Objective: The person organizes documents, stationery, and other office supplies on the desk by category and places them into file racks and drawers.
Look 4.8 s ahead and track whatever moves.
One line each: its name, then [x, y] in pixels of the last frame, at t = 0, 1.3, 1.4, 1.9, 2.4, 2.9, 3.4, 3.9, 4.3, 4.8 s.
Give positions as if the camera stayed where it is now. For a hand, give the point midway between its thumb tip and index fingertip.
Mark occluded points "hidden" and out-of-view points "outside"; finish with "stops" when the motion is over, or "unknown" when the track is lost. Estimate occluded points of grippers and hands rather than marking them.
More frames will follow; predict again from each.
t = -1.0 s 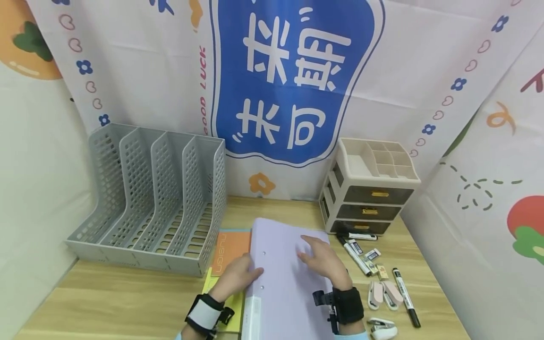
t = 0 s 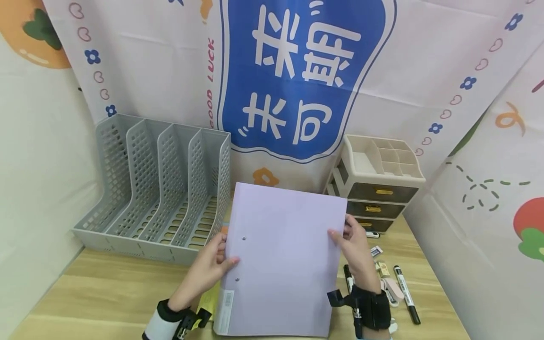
purple folder: [282, 261] [258, 236] [254, 235] [226, 223] [186, 216] [139, 219] [103, 224] [101, 217] [118, 201] [121, 191]
left hand: [229, 249] [211, 268] [210, 268] [185, 267] [145, 267] [102, 278] [70, 279] [74, 275] [87, 256] [92, 236]
right hand: [325, 222] [310, 198] [308, 193] [279, 167] [244, 148] [202, 143] [169, 141] [148, 135] [156, 131] [150, 119]

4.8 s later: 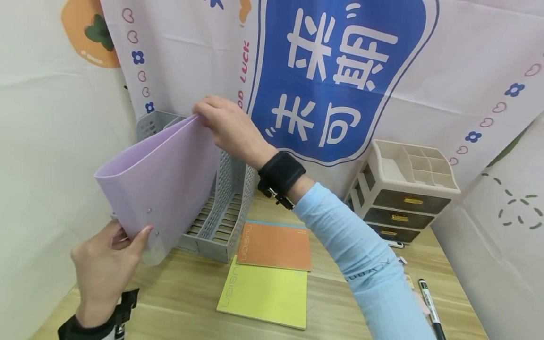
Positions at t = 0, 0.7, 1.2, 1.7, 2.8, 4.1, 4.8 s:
purple folder: [163, 184] [168, 167] [176, 158] [181, 162] [188, 174] stops
left hand: [137, 224] [143, 201] [157, 188] [162, 188] [168, 205] [214, 235] [246, 248]
right hand: [191, 119] [169, 121] [175, 118] [183, 122] [208, 141] [292, 233] [295, 229]

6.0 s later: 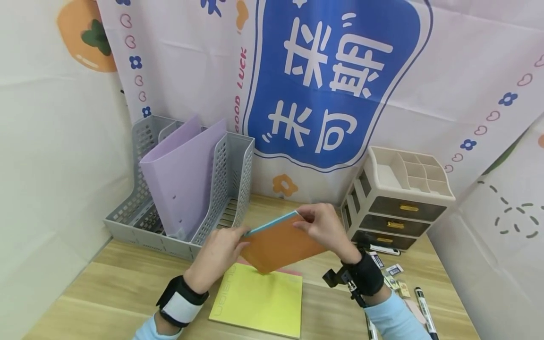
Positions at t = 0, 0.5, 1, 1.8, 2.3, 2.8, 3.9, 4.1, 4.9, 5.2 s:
orange notebook: [280, 243] [276, 255] [268, 240] [237, 215] [222, 205] [220, 199] [231, 203] [231, 206] [235, 198] [234, 198]
left hand: [242, 239] [249, 267] [239, 264] [211, 247] [199, 238] [199, 230] [218, 221] [220, 219] [220, 213] [214, 215]
right hand: [292, 224] [265, 228] [281, 211] [244, 180] [225, 169] [217, 172] [221, 189] [224, 191] [237, 186] [265, 207]

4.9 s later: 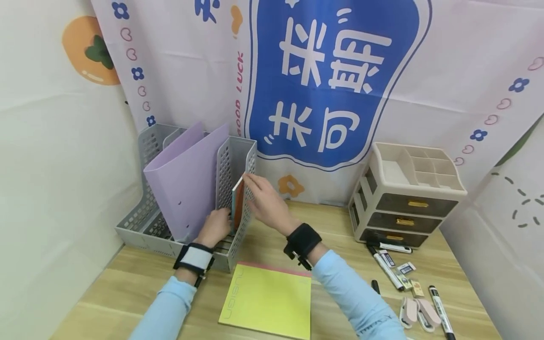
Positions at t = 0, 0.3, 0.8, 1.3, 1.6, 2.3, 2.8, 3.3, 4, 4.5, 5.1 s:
yellow notebook: [267, 300] [267, 300] [267, 300] [272, 300] [271, 300] [281, 294] [278, 286] [269, 267] [258, 246] [235, 233] [206, 220]
left hand: [224, 217] [218, 218] [250, 268] [255, 280] [256, 279] [253, 271] [251, 289] [247, 284] [232, 274] [214, 263] [186, 252]
right hand: [239, 189] [268, 209] [293, 275] [294, 284] [293, 282] [296, 257] [276, 245] [273, 234] [263, 214] [236, 197] [204, 187]

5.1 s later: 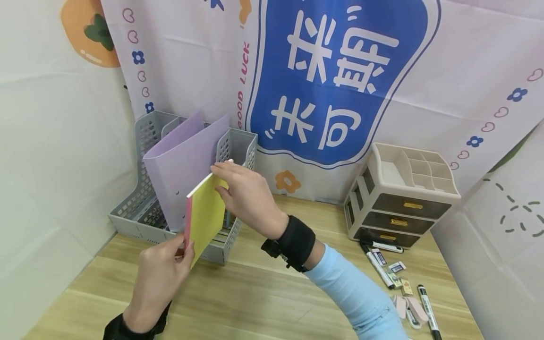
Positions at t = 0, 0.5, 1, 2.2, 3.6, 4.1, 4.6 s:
yellow notebook: [206, 212] [211, 192] [228, 181] [234, 191] stops
translucent gray drawer with gold handle: [411, 206] [411, 206] [411, 206] [411, 206] [409, 203] [427, 224] [427, 225]
left hand: [185, 244] [192, 219] [214, 201] [223, 191] [379, 184] stops
right hand: [207, 179] [207, 170] [215, 168] [236, 190] [411, 199] [432, 234] [416, 246]

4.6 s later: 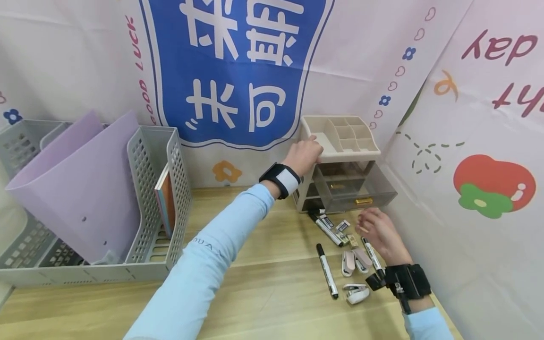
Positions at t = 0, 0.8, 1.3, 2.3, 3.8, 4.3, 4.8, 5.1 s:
white eraser with dark blue sleeve: [342, 227] [348, 225] [352, 224] [329, 192] [324, 201] stops
white eraser with dark blue sleeve: [326, 222] [326, 222] [326, 222] [326, 222] [326, 222] [329, 221] [331, 221] [341, 233]
left hand: [312, 158] [312, 160] [321, 206] stops
right hand: [351, 210] [332, 225] [348, 221] [325, 189] [321, 219] [317, 218] [326, 221] [332, 234]

